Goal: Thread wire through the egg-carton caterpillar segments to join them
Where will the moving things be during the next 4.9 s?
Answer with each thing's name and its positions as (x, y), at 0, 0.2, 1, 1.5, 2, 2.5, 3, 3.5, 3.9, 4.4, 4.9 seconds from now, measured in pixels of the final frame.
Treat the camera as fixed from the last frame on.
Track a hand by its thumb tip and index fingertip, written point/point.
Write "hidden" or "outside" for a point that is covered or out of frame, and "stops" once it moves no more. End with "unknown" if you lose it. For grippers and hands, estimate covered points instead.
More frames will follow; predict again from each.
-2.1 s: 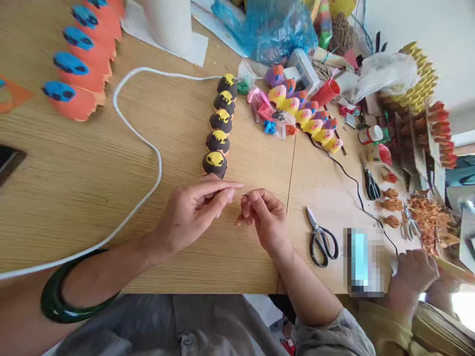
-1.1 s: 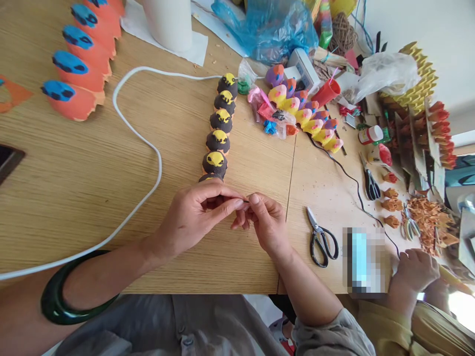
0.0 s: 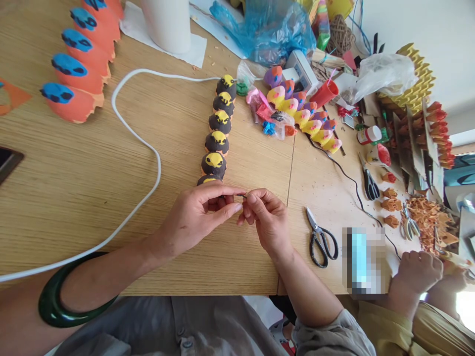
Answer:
left hand: (239, 203)/(248, 194) (239, 203)/(248, 194) (237, 199)/(246, 196) (239, 197)/(244, 197) (237, 194)/(244, 199) (236, 198)/(242, 205) (237, 198)/(239, 212) (237, 198)/(229, 217) (232, 193)/(234, 210) (236, 194)/(239, 215) (234, 197)/(238, 201)
right hand: (248, 193)/(246, 205) (250, 193)/(246, 201) (251, 190)/(239, 202) (244, 197)/(240, 201) (245, 196)/(243, 202) (244, 199)/(246, 199) (243, 201)/(244, 201) (241, 205)/(238, 203) (245, 194)/(237, 202) (241, 200)/(237, 208) (239, 202)/(237, 200)

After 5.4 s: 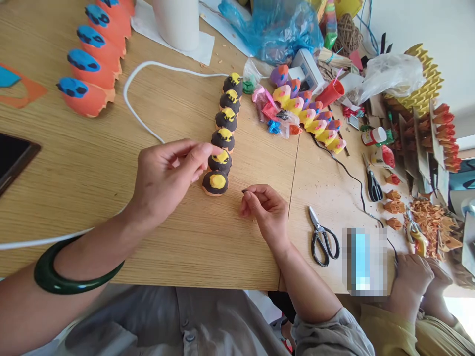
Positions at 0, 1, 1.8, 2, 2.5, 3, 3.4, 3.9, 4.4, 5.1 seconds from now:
thin black clay strip: (243, 192) (231, 168) (225, 185) (223, 186) (222, 185) (224, 184) (222, 184) (230, 177) stops
left hand: (209, 147)/(221, 155) (212, 145)/(220, 143) (211, 148)/(219, 146) (211, 148)/(219, 146) (212, 150)/(220, 148) (212, 152)/(219, 147) (212, 152)/(220, 149) (211, 193)/(187, 178) (227, 182)/(207, 174) (184, 124)/(220, 147)
right hand: (244, 191)/(245, 195) (228, 166)/(233, 171) (231, 188)/(224, 187) (228, 189)/(222, 189) (224, 186)/(222, 185) (223, 181)/(229, 184) (219, 181)/(227, 186) (235, 176)/(231, 178) (239, 178)/(233, 176) (247, 185)/(243, 176)

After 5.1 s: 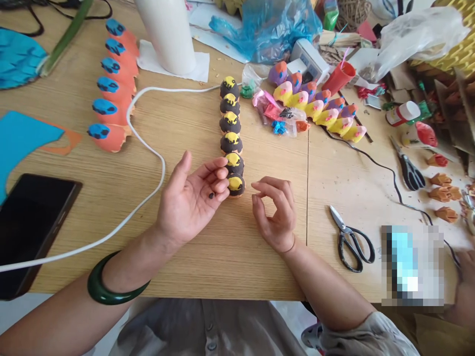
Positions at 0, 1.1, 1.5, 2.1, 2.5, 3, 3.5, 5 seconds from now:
small black clay piece: (212, 196) (248, 202) (247, 201) (248, 200) (249, 201) (249, 201) (247, 199) (254, 192)
left hand: (189, 146)/(223, 162) (251, 199)/(243, 215) (246, 198)/(241, 215) (246, 198)/(243, 211) (248, 199)/(244, 211) (249, 200)/(245, 209) (244, 199)/(242, 209) (218, 173)/(215, 182)
right hand: (255, 195)/(250, 187) (250, 202)/(245, 200) (249, 201)/(246, 200) (248, 202)/(244, 201) (249, 201)/(244, 201) (245, 203)/(243, 201) (246, 202)/(244, 203) (257, 188)/(255, 202)

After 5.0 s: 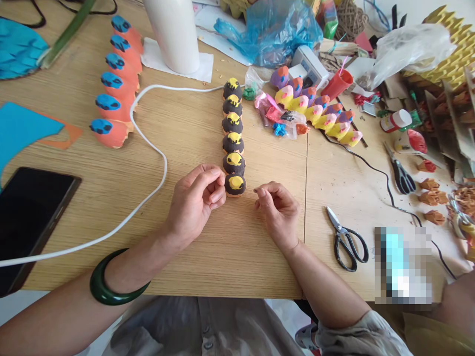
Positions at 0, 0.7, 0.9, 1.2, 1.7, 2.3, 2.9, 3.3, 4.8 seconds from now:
small black clay piece: (255, 191) (255, 201) (254, 200) (252, 195) (250, 192) (250, 192) (249, 191) (248, 191) (253, 190)
left hand: (221, 172)/(219, 180) (255, 205)/(257, 202) (250, 200)/(256, 200) (248, 199)/(255, 194) (243, 189)/(248, 185) (244, 192)/(247, 192) (244, 191)/(249, 183) (244, 193)/(248, 193) (230, 180)/(240, 175)
right hand: (259, 187)/(256, 202) (256, 190)/(255, 216) (257, 192)/(255, 217) (253, 194)/(251, 199) (255, 191)/(252, 202) (258, 187)/(252, 197) (252, 192)/(253, 196) (254, 190)/(250, 195) (256, 187)/(253, 197)

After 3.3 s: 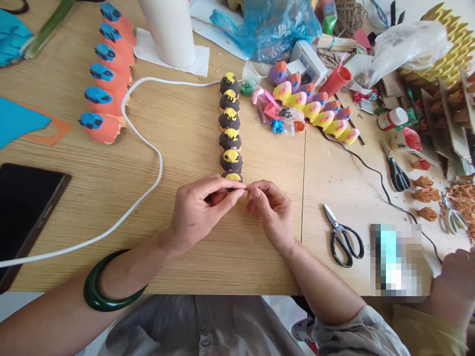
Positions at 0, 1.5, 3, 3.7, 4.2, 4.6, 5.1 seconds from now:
left hand: (241, 190)/(245, 190) (227, 177)/(237, 172) (243, 189)/(245, 188) (241, 183)/(242, 183) (243, 185)/(243, 187) stops

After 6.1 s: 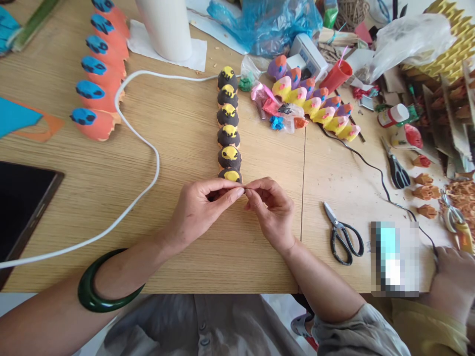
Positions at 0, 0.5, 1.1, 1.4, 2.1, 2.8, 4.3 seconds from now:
right hand: (246, 189)/(245, 189) (246, 191)/(241, 189) (253, 187)/(244, 189) (252, 188)/(241, 189) (252, 186)/(242, 187) (240, 195)/(238, 192) (246, 184)/(235, 201)

